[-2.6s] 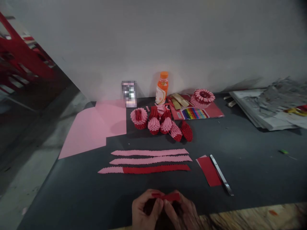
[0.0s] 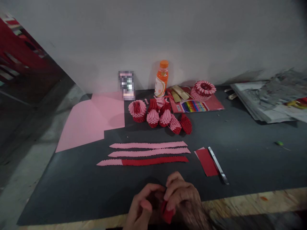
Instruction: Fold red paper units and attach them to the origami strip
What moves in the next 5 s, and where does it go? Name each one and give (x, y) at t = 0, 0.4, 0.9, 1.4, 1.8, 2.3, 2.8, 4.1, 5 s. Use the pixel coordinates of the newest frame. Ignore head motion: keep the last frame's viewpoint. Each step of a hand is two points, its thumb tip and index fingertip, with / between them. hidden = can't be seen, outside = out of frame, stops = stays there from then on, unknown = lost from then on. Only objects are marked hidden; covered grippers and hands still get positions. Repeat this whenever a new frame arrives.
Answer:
small red folding paper: (166, 210) (161, 187) (159, 186) (156, 186) (156, 185) (159, 187) (157, 186) (160, 191) (164, 194)
left hand: (150, 200)/(165, 196) (160, 186)/(159, 190) (163, 186)/(164, 188) (160, 183)/(164, 189) (161, 183)/(163, 190) (169, 190)/(165, 189) (159, 186)/(161, 188) (158, 186)/(160, 190) (164, 190)/(164, 194)
right hand: (167, 206)/(164, 214) (161, 194)/(162, 188) (166, 185)/(165, 186) (170, 194)/(162, 189) (173, 197)/(162, 188) (166, 188)/(164, 191) (166, 188)/(164, 194) (165, 191)/(164, 198) (176, 203)/(163, 197)

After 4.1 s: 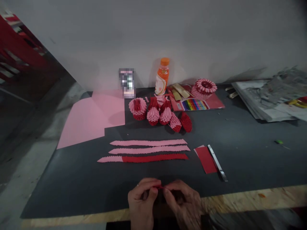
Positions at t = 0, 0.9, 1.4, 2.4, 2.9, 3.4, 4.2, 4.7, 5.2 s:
small red folding paper: (160, 187) (164, 190) (163, 185) (161, 187) (162, 185) (167, 191) (187, 187) (197, 185) (189, 183)
red and pink origami strip: (142, 159) (142, 159) (142, 159) (142, 159) (142, 159) (142, 159) (142, 159) (140, 161) (143, 173)
left hand: (157, 182)/(160, 186) (163, 186)/(163, 190) (162, 181)/(163, 189) (160, 186)/(166, 187) (163, 185)/(165, 186) (168, 187)/(165, 190) unknown
right hand: (164, 187)/(164, 193) (175, 199)/(162, 193) (166, 188)/(162, 188) (170, 195)/(163, 190) (171, 192)/(164, 189) (171, 190)/(167, 194) (192, 187)/(189, 192) (196, 180)/(193, 185) (194, 181)/(187, 181)

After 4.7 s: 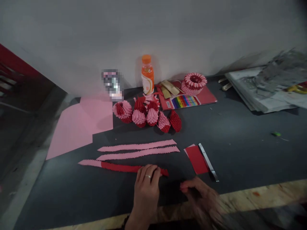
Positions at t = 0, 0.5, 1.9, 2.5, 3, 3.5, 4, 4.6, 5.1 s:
small red folding paper: (184, 188) (177, 186) (172, 185) (172, 184) (173, 187) (174, 191) (172, 191) hidden hidden
red and pink origami strip: (124, 168) (125, 181) (121, 191) (120, 191) (119, 189) (123, 186) (122, 185) (126, 173) (126, 171)
small red folding paper: (197, 160) (197, 160) (197, 160) (197, 160) (197, 160) (197, 160) (197, 160) (197, 158) (186, 168)
left hand: (154, 172)/(161, 168) (160, 184)/(168, 183) (164, 184)/(171, 183) (162, 185)/(171, 184) (162, 185)/(170, 183) (164, 191)/(171, 184) (165, 189)/(171, 185) (166, 183)/(165, 166) (158, 188)/(157, 170)
right hand: (183, 183)/(180, 188) (182, 184)/(175, 184) (185, 189)/(172, 184) (183, 191)/(171, 182) unknown

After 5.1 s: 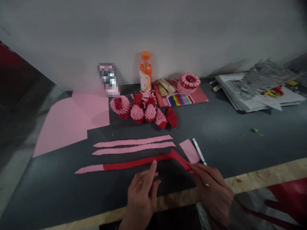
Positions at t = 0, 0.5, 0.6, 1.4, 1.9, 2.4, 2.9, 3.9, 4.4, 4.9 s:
small red folding paper: (181, 161) (158, 186) (158, 184) (157, 180) (157, 179) (160, 182) (144, 178) (146, 185) (147, 182) (150, 183)
left hand: (156, 180)/(156, 163) (150, 186)/(156, 189) (151, 183)/(155, 189) (150, 179)/(153, 179) (148, 176)/(151, 179) (146, 179)/(151, 186) (134, 179)/(138, 185) (140, 183)/(143, 188) (143, 179)/(137, 169) (148, 180)/(149, 189)

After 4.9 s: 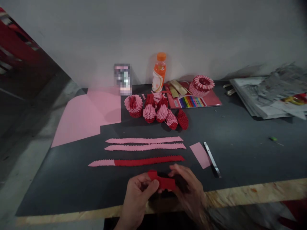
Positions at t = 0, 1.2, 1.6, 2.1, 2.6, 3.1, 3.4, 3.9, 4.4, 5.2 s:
small red folding paper: (161, 181) (162, 182) (160, 187) (163, 199) (161, 186) (159, 178) (158, 179) (155, 178) (157, 181) (156, 182)
left hand: (160, 178)/(159, 187) (161, 180)/(163, 185) (159, 189)/(161, 192) (158, 198)/(166, 188) (163, 185)/(158, 192) (163, 177)/(163, 183) (157, 175)/(161, 193) (159, 175)/(163, 179) (162, 176)/(164, 182) (162, 178)/(164, 181)

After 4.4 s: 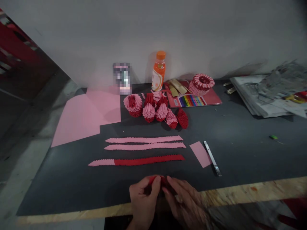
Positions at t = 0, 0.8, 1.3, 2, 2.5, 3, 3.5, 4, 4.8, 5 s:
small red folding paper: (157, 180) (156, 182) (158, 179) (158, 177) (157, 182) (161, 187) (158, 180) (159, 183) (162, 184) (161, 180)
left hand: (162, 175)/(165, 181) (162, 177)/(164, 180) (168, 181)/(164, 181) (160, 177)/(160, 186) (163, 187)/(160, 190) (167, 187)/(163, 190) (157, 176)/(159, 181) (158, 178)/(162, 186) (161, 181)/(163, 184) (159, 176)/(163, 181)

